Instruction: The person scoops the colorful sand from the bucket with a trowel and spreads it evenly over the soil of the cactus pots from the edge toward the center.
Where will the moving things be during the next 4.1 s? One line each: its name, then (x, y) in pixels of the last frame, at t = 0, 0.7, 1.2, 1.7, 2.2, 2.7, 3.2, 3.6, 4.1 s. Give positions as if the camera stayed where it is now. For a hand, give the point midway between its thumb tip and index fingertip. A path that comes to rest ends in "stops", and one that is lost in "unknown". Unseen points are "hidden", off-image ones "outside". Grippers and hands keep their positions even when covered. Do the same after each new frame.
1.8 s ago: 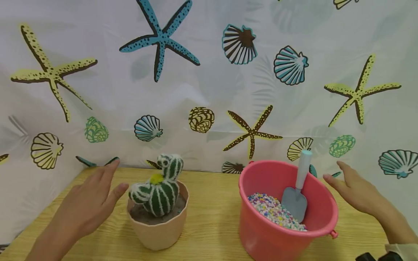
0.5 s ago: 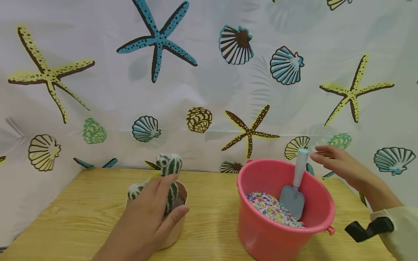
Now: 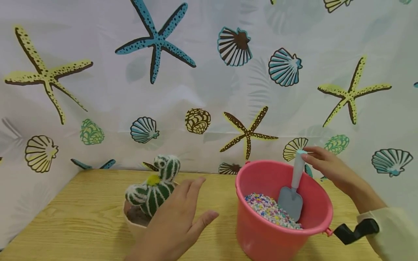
light blue trowel: (294, 190) (293, 191) (294, 192) (295, 192) (295, 191) (289, 183) (290, 184) (288, 186) (282, 191)
left hand: (202, 186) (218, 185) (226, 182) (232, 184) (233, 183) (234, 184) stops
right hand: (281, 151) (276, 152) (274, 157) (277, 159) (277, 158) (274, 156) (276, 158) (279, 156) (274, 159)

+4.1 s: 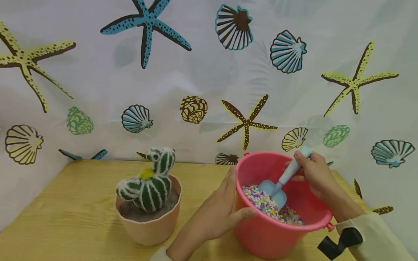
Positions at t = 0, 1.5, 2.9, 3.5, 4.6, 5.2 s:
light blue trowel: (281, 183) (279, 185) (286, 176) (288, 173) stops
right hand: (274, 151) (268, 151) (286, 146) (290, 144) stops

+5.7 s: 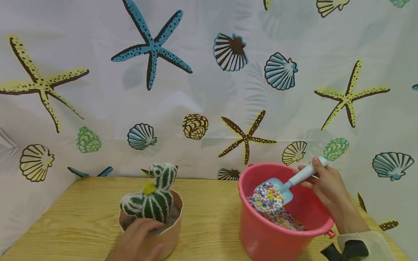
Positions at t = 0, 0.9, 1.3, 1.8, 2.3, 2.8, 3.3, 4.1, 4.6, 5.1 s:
light blue trowel: (288, 185) (288, 184) (289, 184) (289, 182) (292, 177) (287, 176) (278, 177) (257, 182) (246, 182) (238, 184)
cactus in a peach pot: (151, 219) (151, 218) (157, 218) (172, 217) stops
left hand: (159, 222) (129, 204) (134, 202) (149, 201) stops
right hand: (289, 156) (289, 155) (289, 155) (292, 153) (297, 151) (298, 150) (290, 153) (271, 156) (261, 156) (252, 157)

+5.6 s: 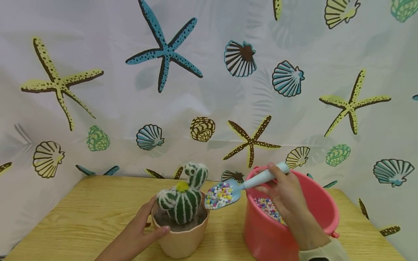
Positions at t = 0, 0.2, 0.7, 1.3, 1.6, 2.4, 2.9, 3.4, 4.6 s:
light blue trowel: (242, 186) (240, 186) (236, 187) (234, 185) (231, 184) (225, 187) (226, 187) (243, 182) (289, 174)
left hand: (159, 199) (158, 199) (159, 200) (158, 199) (158, 200) (159, 200) (158, 202) (152, 211) unknown
right hand: (252, 160) (249, 160) (242, 160) (236, 157) (232, 156) (225, 160) (228, 159) (245, 154) (293, 147)

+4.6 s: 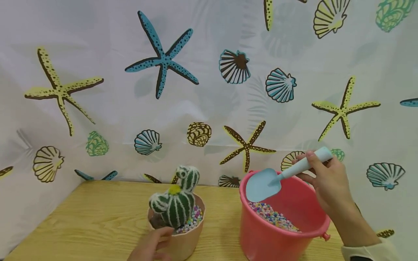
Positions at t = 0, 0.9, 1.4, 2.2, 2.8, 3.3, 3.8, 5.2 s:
light blue trowel: (281, 176) (290, 193) (291, 197) (291, 198) (304, 201) (306, 194) (305, 197) (300, 198)
pink bucket of colorful sand: (283, 217) (283, 217) (283, 217) (281, 218) (298, 220) stops
right hand: (285, 151) (283, 162) (280, 167) (282, 171) (293, 174) (296, 168) (291, 170) (292, 164)

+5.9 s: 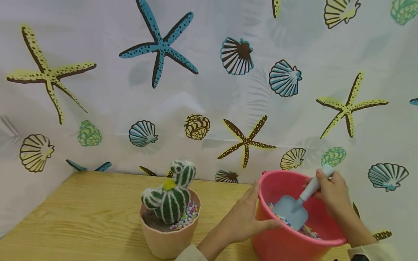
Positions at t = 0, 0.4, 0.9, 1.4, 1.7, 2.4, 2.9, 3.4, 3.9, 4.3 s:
light blue trowel: (300, 201) (299, 201) (301, 196) (304, 190) (304, 189) (306, 187) (306, 187) (304, 187) (296, 187) (290, 187)
right hand: (295, 167) (294, 172) (299, 171) (306, 168) (306, 167) (314, 172) (316, 171) (315, 171) (308, 171) (300, 169)

